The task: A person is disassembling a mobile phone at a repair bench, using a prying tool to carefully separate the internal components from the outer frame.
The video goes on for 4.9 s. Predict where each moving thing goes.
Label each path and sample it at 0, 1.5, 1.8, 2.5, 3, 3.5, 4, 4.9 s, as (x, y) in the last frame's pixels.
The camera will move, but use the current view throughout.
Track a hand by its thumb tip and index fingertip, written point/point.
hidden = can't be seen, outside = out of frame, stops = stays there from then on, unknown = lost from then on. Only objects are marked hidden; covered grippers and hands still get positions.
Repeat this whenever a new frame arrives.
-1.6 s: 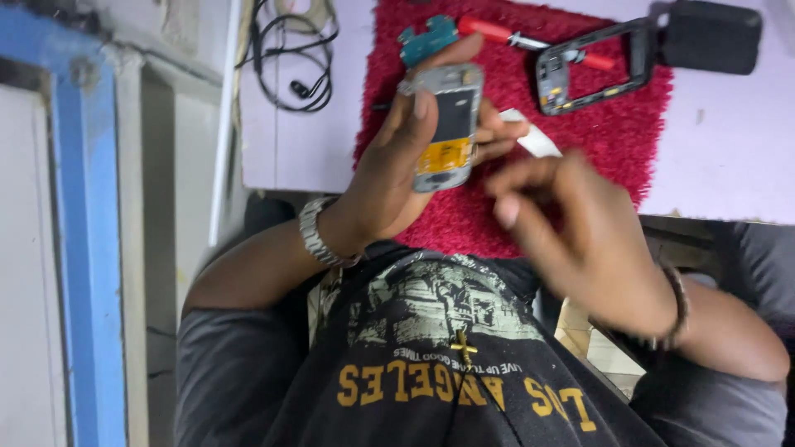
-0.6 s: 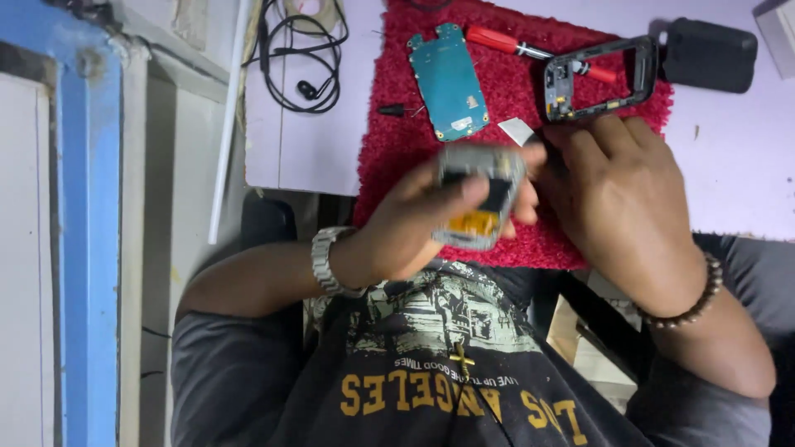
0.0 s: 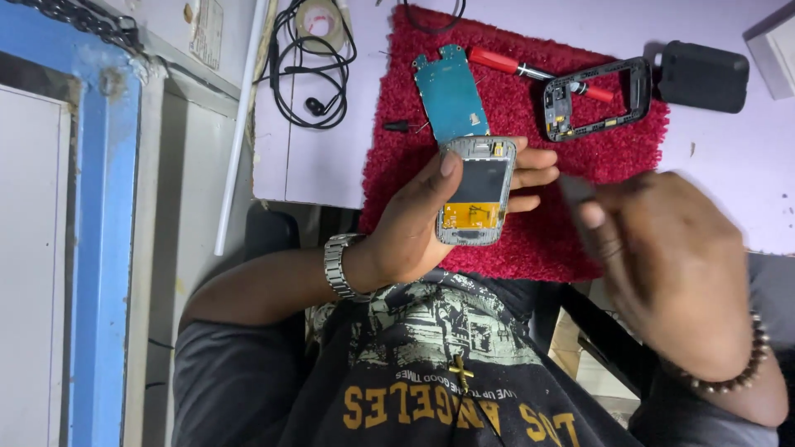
gray phone screen assembly with orange flex: (477, 190) (496, 193) (499, 201) (490, 198) (490, 203) (491, 208) (490, 200) (483, 209)
silver utility knife blade: (596, 230) (525, 206) (527, 211) (534, 199) (526, 196) (519, 202) (531, 191) (535, 202)
left hand: (452, 161)/(530, 146) (472, 218)/(523, 163) (470, 225)/(529, 172) (456, 196)/(546, 158) (463, 232)/(519, 162) (468, 234)/(520, 166) (457, 211)/(541, 134) (437, 185)/(531, 162)
right hand: (591, 216)/(610, 229) (531, 225)/(548, 234) (530, 234)/(551, 244) (537, 221)/(559, 231) (532, 207)/(550, 217) (524, 214)/(540, 223) (537, 200)/(558, 205) (545, 211)/(561, 218)

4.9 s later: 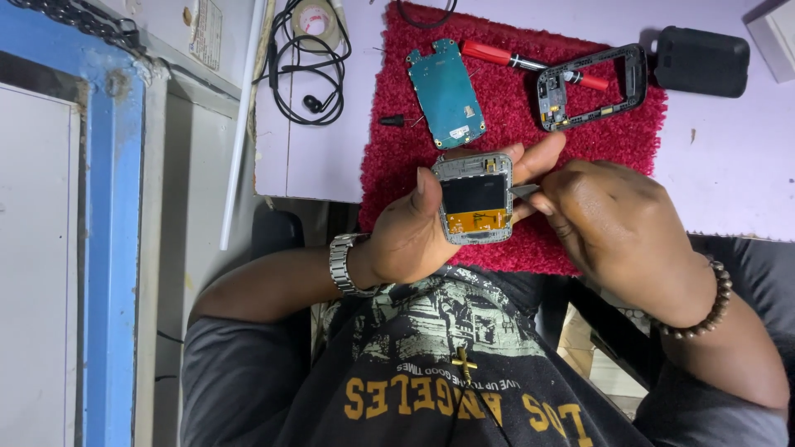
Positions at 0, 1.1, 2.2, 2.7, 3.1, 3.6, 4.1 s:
gray phone screen assembly with orange flex: (476, 199) (474, 213) (474, 207) (471, 213) (469, 221) (463, 219) (458, 219)
silver utility knife blade: (528, 191) (524, 214) (522, 200) (522, 213) (521, 226) (513, 228) (501, 232)
left hand: (429, 176)/(522, 150) (431, 171)/(529, 182) (424, 193)/(518, 156) (422, 182)/(523, 167) (421, 180)/(527, 175) (416, 174)/(513, 175) (432, 193)/(438, 181)
right hand: (541, 202)/(557, 208) (535, 212)/(542, 206) (534, 215)/(541, 214) (537, 225)/(537, 223) (535, 232)/(527, 230) (530, 233)/(536, 243) (516, 242)/(523, 245)

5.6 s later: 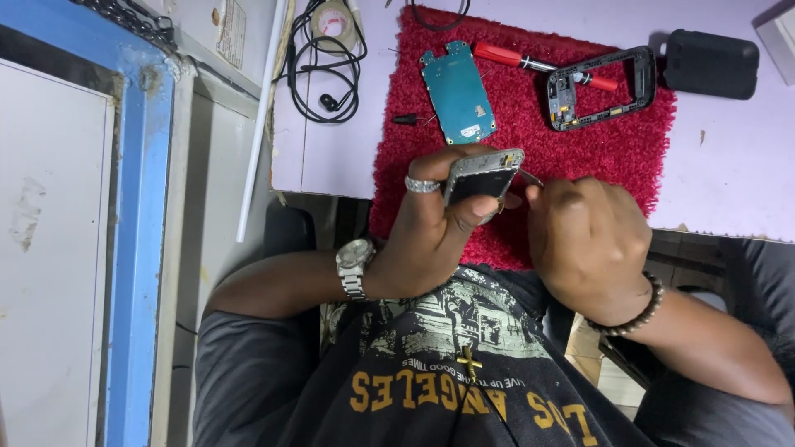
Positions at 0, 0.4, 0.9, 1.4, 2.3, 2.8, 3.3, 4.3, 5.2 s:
gray phone screen assembly with orange flex: (482, 185) (481, 203) (480, 201) (478, 197) (469, 197) (470, 173) (472, 175) (493, 185) (501, 214)
silver utility knife blade: (533, 179) (520, 204) (524, 231) (522, 230) (513, 210) (561, 164) (560, 152) (589, 165) (589, 165)
left hand: (484, 204)/(473, 159) (498, 222)/(471, 173) (490, 229)/(473, 169) (501, 222)/(475, 165) (492, 210)/(467, 177) (483, 179)/(458, 142) (483, 182)/(462, 139) (488, 195)/(477, 144) (488, 200)/(495, 183)
right hand: (539, 191)/(554, 202) (519, 217)/(527, 217) (529, 210)/(528, 231) (524, 208)/(516, 229) (515, 223)/(519, 224) (560, 174)/(598, 195) (569, 150)/(598, 166) (518, 220)/(538, 223) (519, 247)/(558, 260)

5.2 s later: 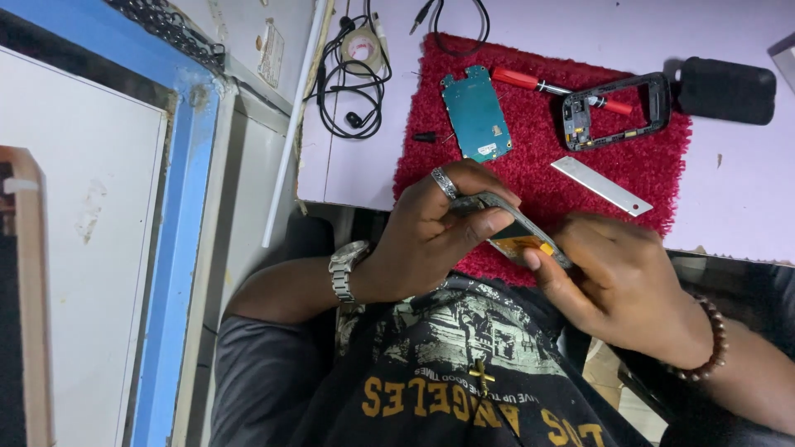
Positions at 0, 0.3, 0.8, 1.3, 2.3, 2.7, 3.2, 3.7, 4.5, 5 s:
gray phone screen assembly with orange flex: (514, 230) (497, 220) (555, 297) (543, 268) (477, 177) (483, 179) (485, 175) (481, 173) (474, 171) (474, 171)
silver utility knife blade: (601, 186) (601, 186) (601, 186) (601, 186) (601, 186) (601, 186) (601, 186) (594, 174) (530, 195) (521, 190)
left hand: (502, 215)/(509, 199) (502, 203)/(513, 168) (544, 411)/(585, 388) (510, 437)/(541, 399) (436, 127)/(519, 114) (449, 130)/(526, 124) (459, 128)/(530, 123) (436, 121)/(522, 119) (435, 135)/(508, 120) (434, 138)/(508, 120)
right hand: (531, 261)/(570, 277) (522, 246)/(520, 258) (599, 303)/(601, 304) (579, 284)/(579, 270) (457, 422)/(413, 425) (426, 394)/(403, 380) (444, 407)/(438, 396) (616, 171)/(619, 166) (547, 213)/(551, 189) (533, 204)/(536, 181)

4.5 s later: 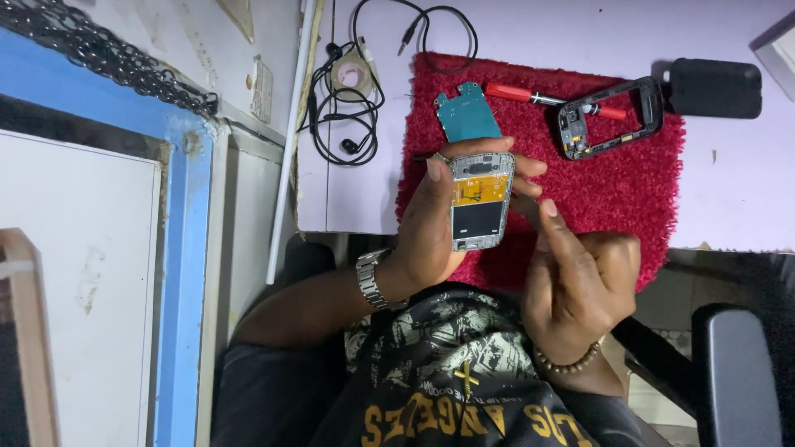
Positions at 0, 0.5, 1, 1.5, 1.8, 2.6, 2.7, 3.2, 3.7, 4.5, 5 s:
gray phone screen assembly with orange flex: (479, 201) (479, 201) (479, 203) (480, 207) (479, 204) (463, 191) (463, 191) (459, 191) (471, 211) (480, 214) (481, 211)
silver utility knife blade: (534, 214) (524, 210) (520, 203) (527, 207) (525, 206) (516, 237) (515, 237) (538, 233) (536, 235) (526, 210) (525, 206)
left hand: (438, 169)/(508, 147) (437, 173)/(507, 146) (442, 193)/(507, 156) (439, 179)/(511, 161) (437, 172)/(510, 156) (411, 151)/(478, 132) (411, 151)/(478, 132) (409, 155)/(474, 132) (430, 175)/(496, 162) (443, 196)/(505, 167) (442, 199)/(501, 161)
right hand: (553, 231)/(556, 209) (539, 224)/(540, 202) (535, 221)/(538, 198) (537, 215)/(546, 198) (538, 212)/(544, 196) (537, 241)/(533, 224) (536, 240)/(532, 223) (519, 249)/(548, 214) (544, 256)/(544, 252) (531, 224)/(539, 228) (529, 220)/(539, 226)

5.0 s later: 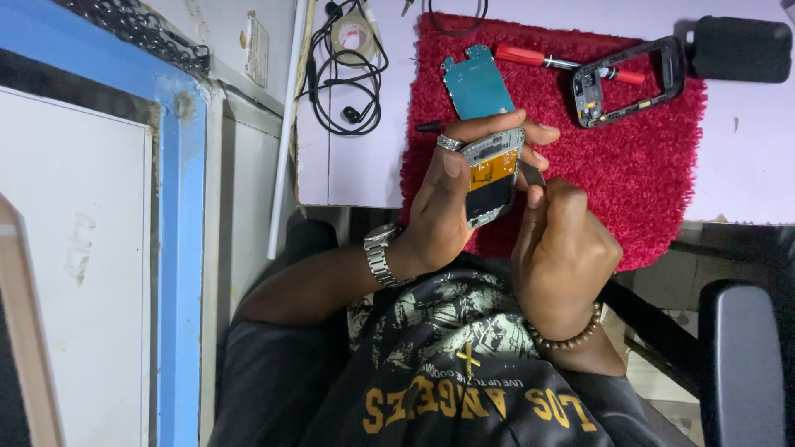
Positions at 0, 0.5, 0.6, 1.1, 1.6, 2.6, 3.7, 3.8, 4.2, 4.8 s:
gray phone screen assembly with orange flex: (493, 178) (493, 177) (493, 177) (495, 184) (489, 179) (494, 195) (489, 205) (486, 207) (486, 208) (477, 166)
silver utility knife blade: (535, 178) (535, 177) (529, 174) (528, 186) (521, 177) (536, 199) (529, 215) (529, 218) (527, 220) (551, 175)
left hand: (453, 164)/(515, 123) (456, 167)/(515, 124) (459, 171)/(517, 123) (459, 163)/(532, 133) (448, 158)/(519, 127) (458, 139)/(537, 150) (459, 143)/(526, 168) (461, 142)/(529, 178) (461, 140)/(527, 180) (440, 123)/(513, 100)
right hand: (540, 191)/(551, 198) (534, 189)/(547, 199) (529, 187)/(541, 202) (527, 198)/(538, 226) (519, 189)/(532, 218) (541, 216)/(538, 232) (535, 233)/(534, 253) (535, 233)/(534, 256) (534, 236)/(533, 258) (555, 192)/(555, 206)

